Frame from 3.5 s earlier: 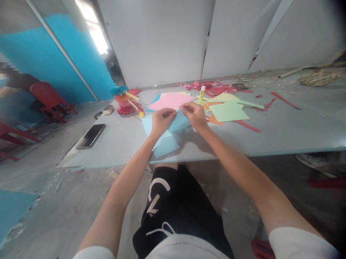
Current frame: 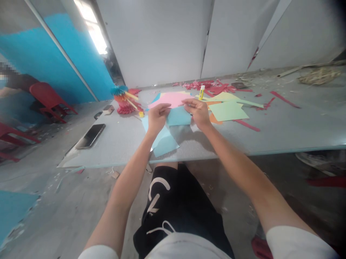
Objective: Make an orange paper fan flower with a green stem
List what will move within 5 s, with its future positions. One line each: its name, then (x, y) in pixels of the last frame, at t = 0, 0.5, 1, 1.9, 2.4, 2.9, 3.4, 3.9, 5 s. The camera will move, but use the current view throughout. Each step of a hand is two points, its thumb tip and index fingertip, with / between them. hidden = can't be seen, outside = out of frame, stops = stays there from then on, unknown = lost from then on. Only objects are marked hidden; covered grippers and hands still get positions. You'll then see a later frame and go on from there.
right hand: (183, 105)/(182, 102) (182, 106)/(182, 103) (181, 108)/(181, 106) (180, 111)/(182, 106) (179, 112)/(180, 107) (181, 110)/(182, 105) (181, 111)/(180, 106) (181, 107)/(182, 106) (180, 110)/(180, 99)

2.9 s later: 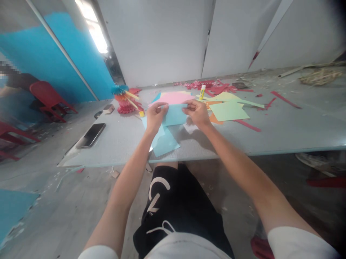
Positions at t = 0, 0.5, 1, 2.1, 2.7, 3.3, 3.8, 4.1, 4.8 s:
light blue paper sheet with pleated edge: (175, 115) (175, 116) (175, 116) (177, 115) (183, 130) (180, 135) stops
left hand: (168, 105)/(168, 106) (169, 109)/(168, 106) (169, 109)/(167, 104) (171, 107)/(170, 112) (178, 112)/(176, 116) (172, 109)/(170, 105) (173, 110)/(171, 106) (173, 110)/(171, 108) (172, 111)/(172, 109)

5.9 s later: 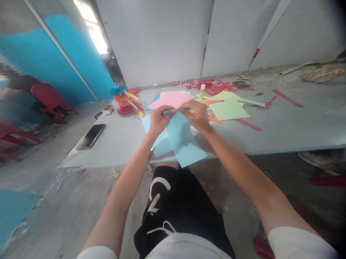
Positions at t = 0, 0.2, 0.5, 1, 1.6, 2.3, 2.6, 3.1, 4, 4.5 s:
light blue paper sheet with pleated edge: (183, 137) (181, 137) (180, 136) (179, 136) (177, 135) (177, 138) (177, 137) (174, 138) (175, 137) (176, 135)
left hand: (176, 110)/(175, 110) (174, 110)/(174, 110) (174, 111)/(174, 111) (173, 109)/(173, 111) (172, 109)/(172, 110) (175, 111)/(174, 112) (172, 109)/(174, 111) (167, 108)/(168, 106) (170, 111)/(170, 108) (171, 111)/(171, 107)

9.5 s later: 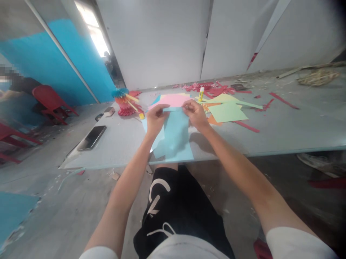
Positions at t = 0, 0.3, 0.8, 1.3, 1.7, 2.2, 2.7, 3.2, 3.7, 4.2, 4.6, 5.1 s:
left hand: (169, 112)/(170, 107) (168, 109)/(170, 109) (170, 113)/(170, 105) (172, 114)/(171, 108) (173, 112)/(171, 112) (172, 112)/(172, 112) (172, 114)/(172, 112) (173, 113)/(173, 112) (172, 114)/(173, 113) (172, 115)/(175, 115) (173, 116)/(173, 116) (170, 115)/(172, 112)
right hand: (183, 109)/(183, 108) (182, 112)/(180, 110) (180, 113)/(180, 107) (177, 116)/(178, 109) (178, 112)/(178, 110) (179, 111)/(180, 109) (179, 111)/(180, 109) (180, 112)/(180, 109) (180, 112)/(180, 110) (178, 114)/(177, 115) (178, 115)/(177, 116) (181, 113)/(178, 113)

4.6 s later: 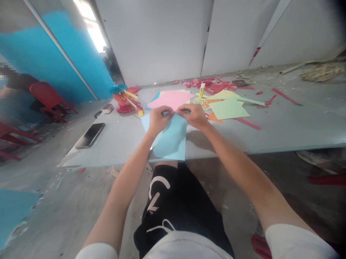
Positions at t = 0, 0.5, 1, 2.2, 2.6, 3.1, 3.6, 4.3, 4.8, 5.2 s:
left hand: (172, 113)/(173, 113) (169, 112)/(172, 109) (168, 107)/(170, 102) (170, 108)/(170, 107) (169, 108)/(169, 105) (169, 109)/(170, 106) (171, 107)/(171, 109) (173, 109)/(174, 112) (165, 105)/(165, 108) (168, 105)/(167, 107)
right hand: (178, 111)/(177, 113) (181, 110)/(178, 110) (181, 109)/(177, 109) (180, 109)/(177, 109) (181, 108)/(181, 107) (180, 107)/(180, 108) (179, 108)/(178, 109) (177, 109)/(176, 111) (183, 106)/(180, 108) (183, 106)/(179, 105)

